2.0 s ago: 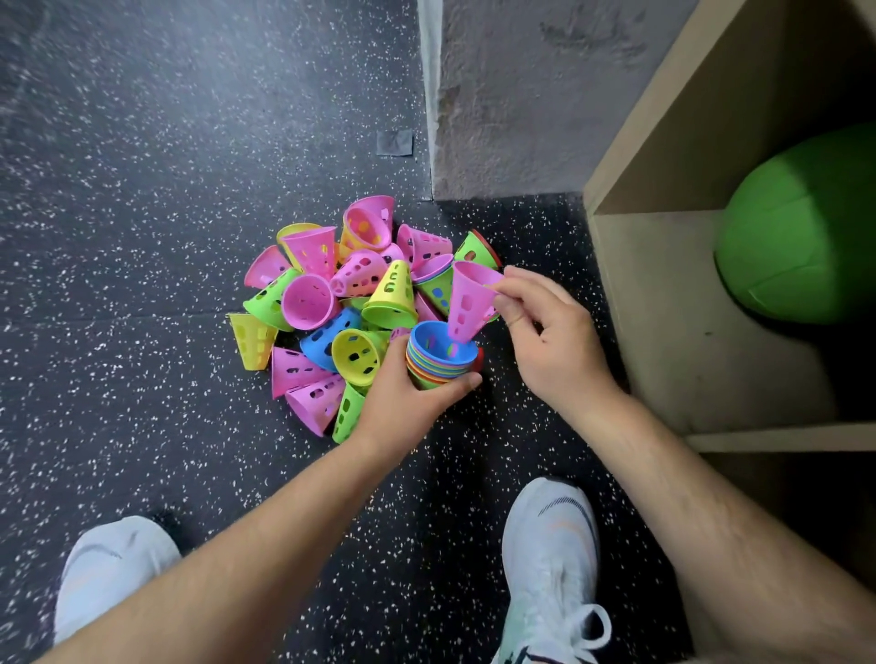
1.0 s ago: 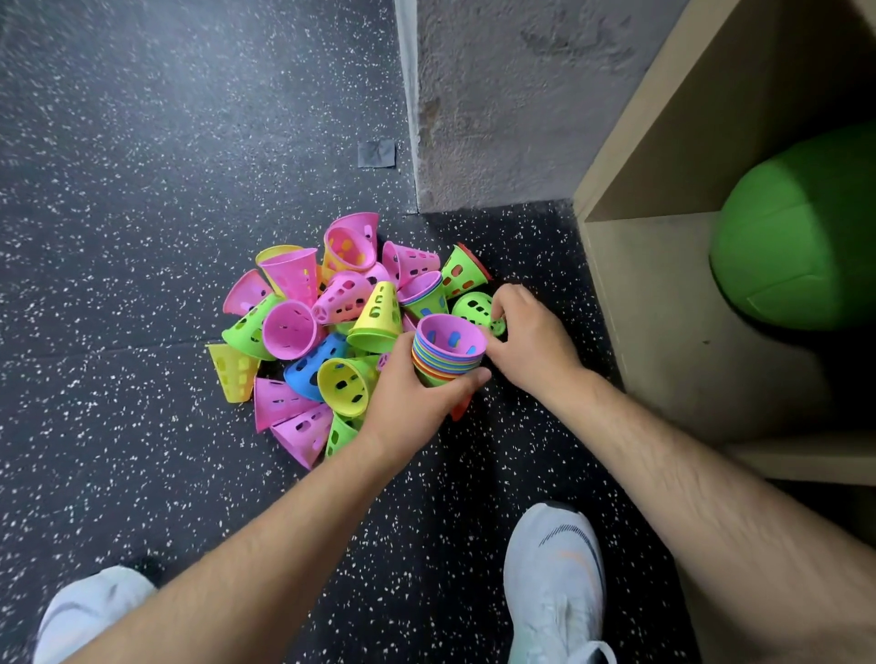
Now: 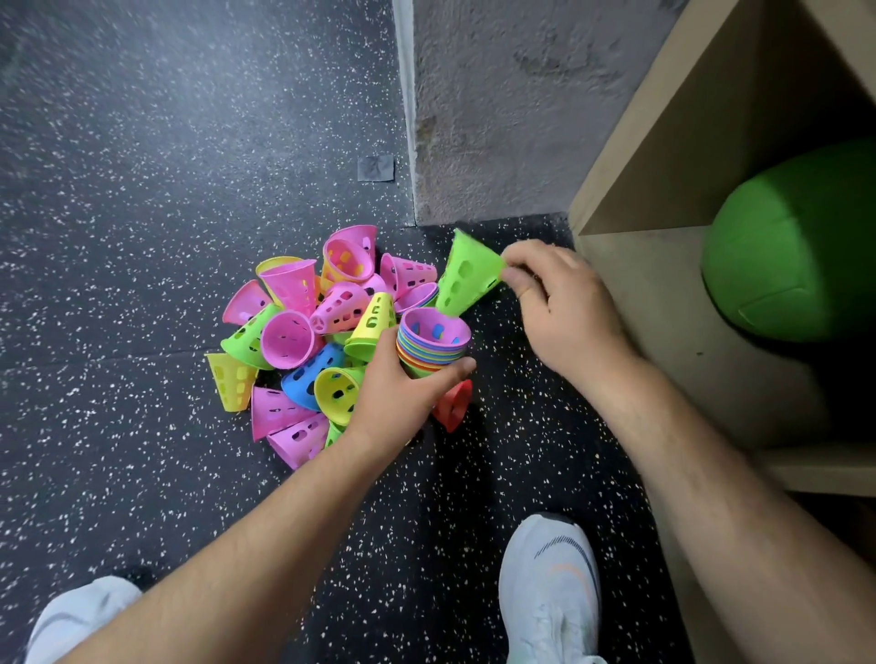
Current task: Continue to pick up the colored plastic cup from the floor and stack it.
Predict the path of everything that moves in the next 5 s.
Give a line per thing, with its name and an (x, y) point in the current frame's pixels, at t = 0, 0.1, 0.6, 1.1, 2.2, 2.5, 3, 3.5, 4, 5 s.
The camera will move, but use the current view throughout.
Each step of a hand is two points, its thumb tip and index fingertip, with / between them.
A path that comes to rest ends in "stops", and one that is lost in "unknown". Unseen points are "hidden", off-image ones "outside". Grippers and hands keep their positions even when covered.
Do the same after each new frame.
stack of colored plastic cups: (433, 344) (429, 338) (428, 317) (420, 336) (362, 438) (349, 435) (376, 439) (400, 475) (401, 472) (347, 461)
green plastic cup: (468, 272) (436, 301) (430, 301) (422, 319) hidden hidden hidden hidden hidden hidden
green cup with red cup inside: (458, 281) (458, 281) (454, 277) (474, 267) (366, 417) (354, 414) (383, 419) hidden hidden hidden
pink plastic cup: hidden (428, 399) (428, 399) (428, 399) (404, 392) (403, 386) (403, 390) (406, 461) (406, 457) hidden
red plastic cup: (453, 404) (453, 404) (453, 404) (453, 404) (453, 404) (453, 404) (453, 404) (431, 402) (447, 368) (371, 403)
left hand: (470, 365)/(435, 333) (471, 348)/(431, 321) (464, 335)/(429, 305) (457, 353)/(421, 330) (403, 467)/(363, 430) (390, 462)/(349, 428) (415, 477)/(372, 424) (438, 513)/(393, 465) (438, 510)/(391, 464) (387, 489)/(344, 437)
right hand: (512, 271)/(503, 268) (473, 305)/(466, 299) (464, 292)/(465, 272) (499, 256)/(488, 246) (399, 426)/(406, 365) (402, 427)/(410, 363) (419, 416)/(438, 345) (398, 454)/(408, 417) (445, 400)/(467, 398) (376, 417)/(358, 403)

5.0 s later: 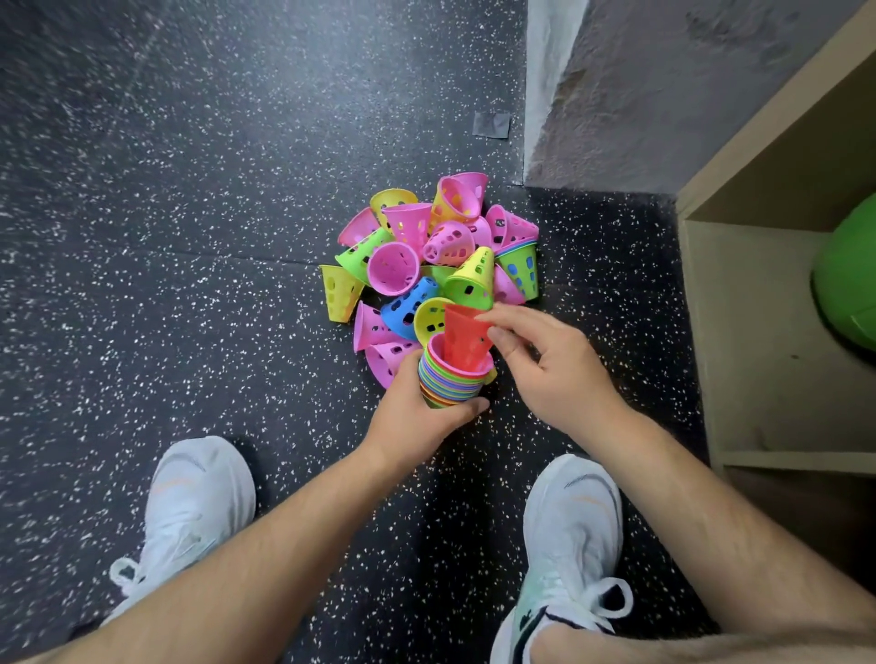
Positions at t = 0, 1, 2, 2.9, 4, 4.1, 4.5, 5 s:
stack of colored plastic cups: (453, 374) (418, 360) (432, 366) (438, 397) (409, 434) (409, 431) (416, 418) (404, 384)
red plastic cup: (465, 337) (431, 344) hidden hidden hidden hidden hidden hidden
yellow plastic cup: (433, 320) (454, 292) (437, 345) (445, 377) hidden hidden hidden hidden
yellow plastic cup: (481, 354) (481, 354) (483, 364) (486, 337) (416, 414) (416, 412) hidden hidden
green plastic cup: (446, 380) (446, 380) (446, 380) (446, 380) (485, 392) (480, 375) (427, 392) (407, 365)
blue plastic cup: (407, 308) (407, 308) (407, 308) (407, 308) (407, 308) (407, 308) (407, 308) (422, 328)
left hand: (489, 403)/(450, 354) (453, 392)/(414, 350) (465, 400)/(431, 360) (470, 434)/(439, 392) (439, 475)/(402, 436) (439, 474)/(402, 435) (450, 455)/(414, 415) (437, 423)/(401, 389)
right hand: (496, 334)/(480, 320) (480, 312)/(478, 300) (488, 337)/(467, 311) (527, 326)/(515, 320) (492, 375)/(492, 378) (493, 363)/(490, 358) (452, 389)/(445, 380) (451, 332)/(437, 298)

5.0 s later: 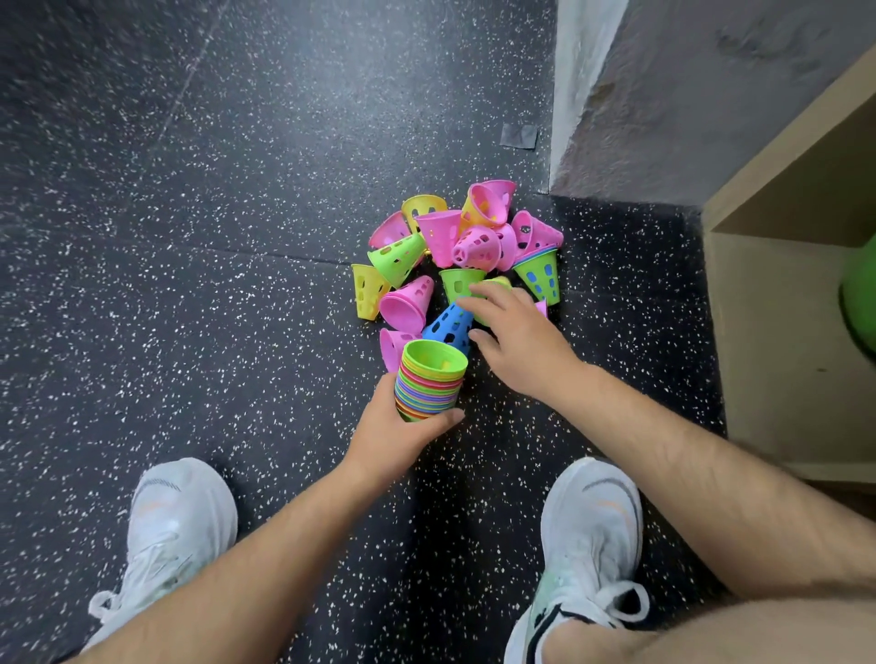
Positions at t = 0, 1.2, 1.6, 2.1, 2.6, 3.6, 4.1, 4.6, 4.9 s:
stack of colored plastic cups: (430, 379) (448, 395) (444, 405) (398, 408) (396, 410) (372, 398) (351, 387) (362, 368) (368, 357)
green plastic cup: (434, 360) (455, 373) hidden hidden hidden hidden hidden hidden hidden
blue plastic cup: (449, 326) (509, 353) (463, 367) (402, 385) (402, 388) hidden hidden hidden hidden
pink plastic cup: (465, 411) (465, 411) (443, 397) (423, 385) (411, 375) (354, 370) (309, 359) hidden hidden
pink plastic cup: (396, 346) (396, 346) (396, 346) (396, 346) (396, 346) (397, 355) (394, 339) (383, 308) (364, 324)
left hand: (461, 417)/(427, 385) (480, 434)/(444, 400) (477, 443)/(439, 408) (428, 443)/(393, 416) (422, 450)/(390, 418) (402, 431)/(364, 398) (379, 421)/(349, 393) (387, 402)/(358, 374) (395, 389)/(365, 363)
right hand: (476, 331)/(464, 298) (523, 341)/(519, 341) (481, 357)/(472, 350) (468, 386)/(420, 371) (461, 382)/(440, 375) (422, 356)/(391, 345) (424, 348)/(407, 338) (407, 298)/(402, 294) (387, 321)/(386, 325)

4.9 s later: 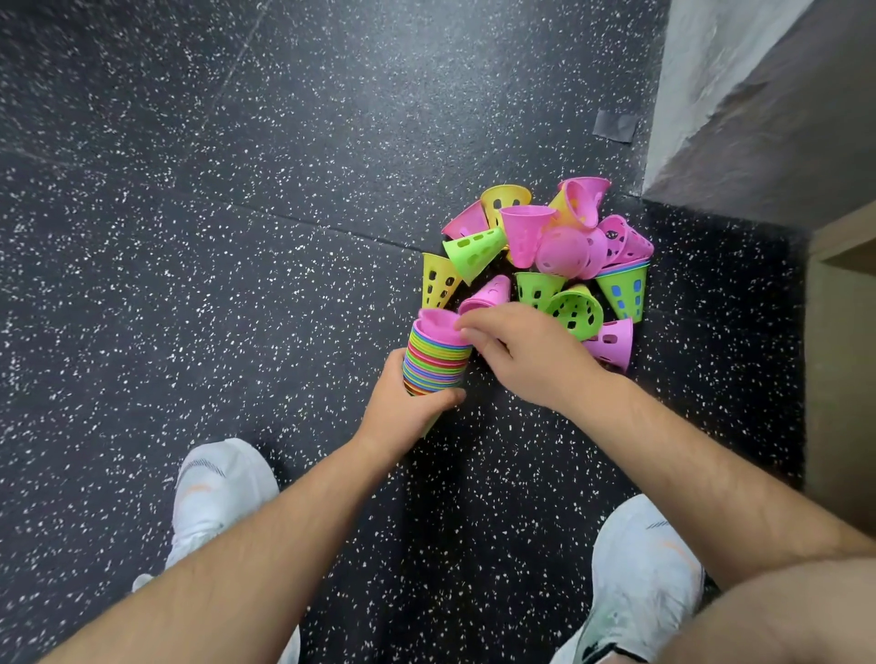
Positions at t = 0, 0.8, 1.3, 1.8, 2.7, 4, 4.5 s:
stack of colored plastic cups: (435, 359) (444, 351) (525, 362) (561, 366) (569, 349) (561, 343) (555, 335)
pink plastic cup: (487, 296) (498, 283) (570, 319) (573, 345) hidden hidden hidden
pink plastic cup: (613, 344) (613, 344) (613, 344) (621, 338) (589, 327) hidden hidden
yellow cup with green cup inside: (575, 312) (575, 312) (575, 312) (575, 312) (575, 312) (598, 296) (555, 313)
left hand: (463, 399)/(429, 363) (466, 396)/(435, 356) (546, 410)/(517, 365) (572, 419)/(550, 372) (599, 396)/(559, 340) (586, 375)/(557, 323) (583, 366)/(549, 321)
right hand: (470, 329)/(464, 331) (541, 309)/(525, 279) (610, 324)/(589, 309) (619, 347)/(636, 343) (615, 353)/(600, 335) (645, 298)/(637, 287) (642, 294)/(639, 253)

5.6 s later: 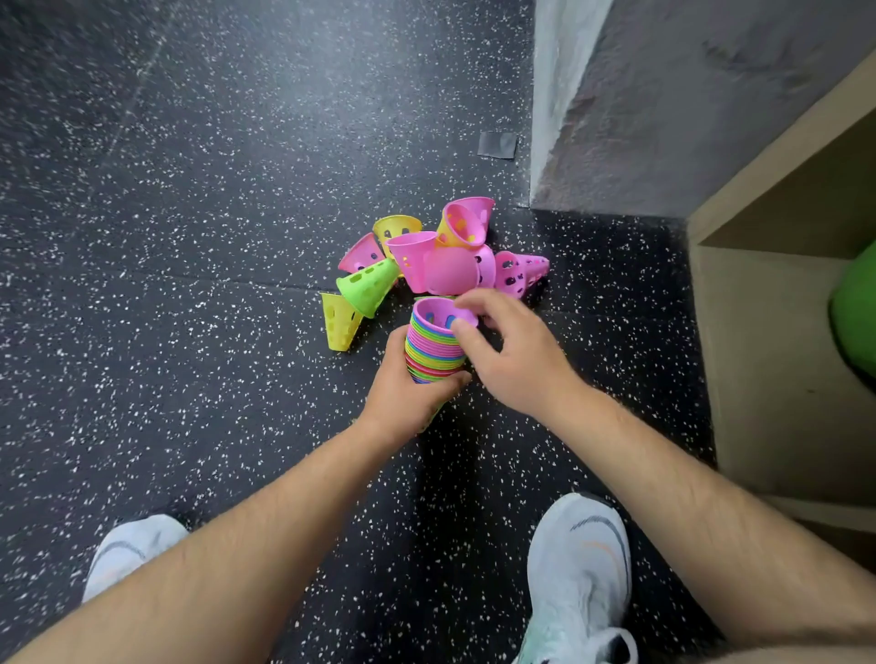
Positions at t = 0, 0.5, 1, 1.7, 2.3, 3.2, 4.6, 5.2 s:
stack of colored plastic cups: (437, 342) (418, 329) (417, 331) (429, 335) (425, 338) (418, 346) (415, 349) (455, 335)
nested green, blue and purple cups: (443, 316) (421, 304) (422, 306) (436, 311) hidden hidden hidden hidden
pink plastic cup: (452, 271) (456, 270) (470, 314) (488, 290) (434, 313) (425, 321) hidden hidden
pink plastic cup: (485, 267) hidden hidden (515, 247) (536, 223) stops
green plastic cup: (453, 324) (453, 324) (453, 324) (453, 324) (453, 324) (473, 312) (412, 322) hidden
pink plastic cup: (413, 257) (413, 257) (413, 257) (413, 257) (413, 257) (413, 257) (446, 261) (464, 308)
left hand: (465, 379)/(429, 335) (444, 363)/(406, 317) (445, 366)/(408, 321) (453, 372)/(420, 322) (449, 374)/(418, 327) (442, 384)/(407, 330) (440, 387)/(406, 333) (475, 376)/(445, 322)
right hand: (458, 324)/(454, 312) (435, 282)/(468, 269) (478, 294)/(486, 288) (514, 281)/(509, 284) (481, 321)/(490, 315) (507, 279)/(497, 277) (483, 265)/(477, 257) (508, 311)/(501, 297)

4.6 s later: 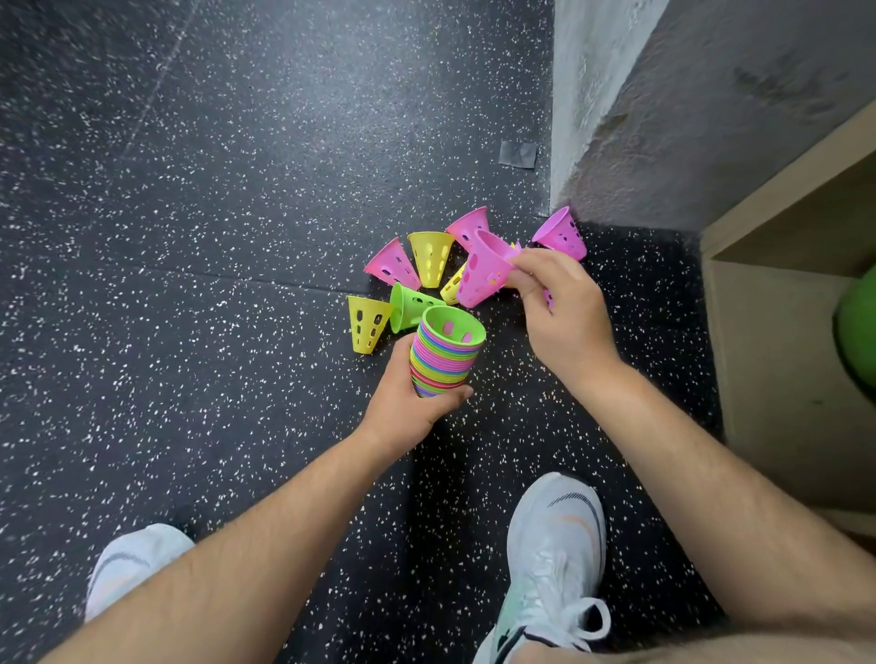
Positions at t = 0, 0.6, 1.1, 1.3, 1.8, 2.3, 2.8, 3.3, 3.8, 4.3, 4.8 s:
stack of colored plastic cups: (445, 353) (485, 340) (510, 323) (508, 321) (507, 321) (510, 318) (510, 316) (500, 315) (487, 315) (475, 316) (484, 314)
pink plastic cup: (560, 234) (560, 234) (560, 234) (560, 234) (560, 234) (560, 234) (559, 237) (545, 233) (495, 287) (480, 288) (489, 287)
pink plastic cup: (486, 268) (496, 315) (524, 299) (522, 297) (521, 296) hidden hidden hidden hidden hidden hidden
pink plastic cup: (547, 297) (547, 297) (560, 294) (561, 297) (576, 264) (523, 294) (523, 292) (511, 290) hidden hidden hidden
yellow cup with pink cup inside: (505, 263) (505, 263) (505, 263) (505, 263) (505, 263) (505, 263) (505, 263) (505, 263) (505, 263) (500, 262) (514, 229)
left hand: (469, 391)/(435, 337) (505, 381)/(474, 327) (530, 361)/(502, 306) (528, 362)/(500, 307) (527, 361)/(500, 306) (527, 359)/(502, 306) (527, 357)/(504, 301) (522, 356)/(496, 304) (510, 358)/(479, 313) (503, 357)/(468, 307) (506, 357)/(474, 313)
right hand: (519, 273)/(512, 265) (541, 319)/(533, 305) (583, 321)/(562, 294) (589, 316)/(569, 288) (583, 268)/(594, 267) (563, 269)/(557, 252) (576, 248)/(562, 236) (580, 231)/(574, 229) (538, 274)/(527, 268) (515, 269)/(516, 272) (557, 228)/(549, 216)

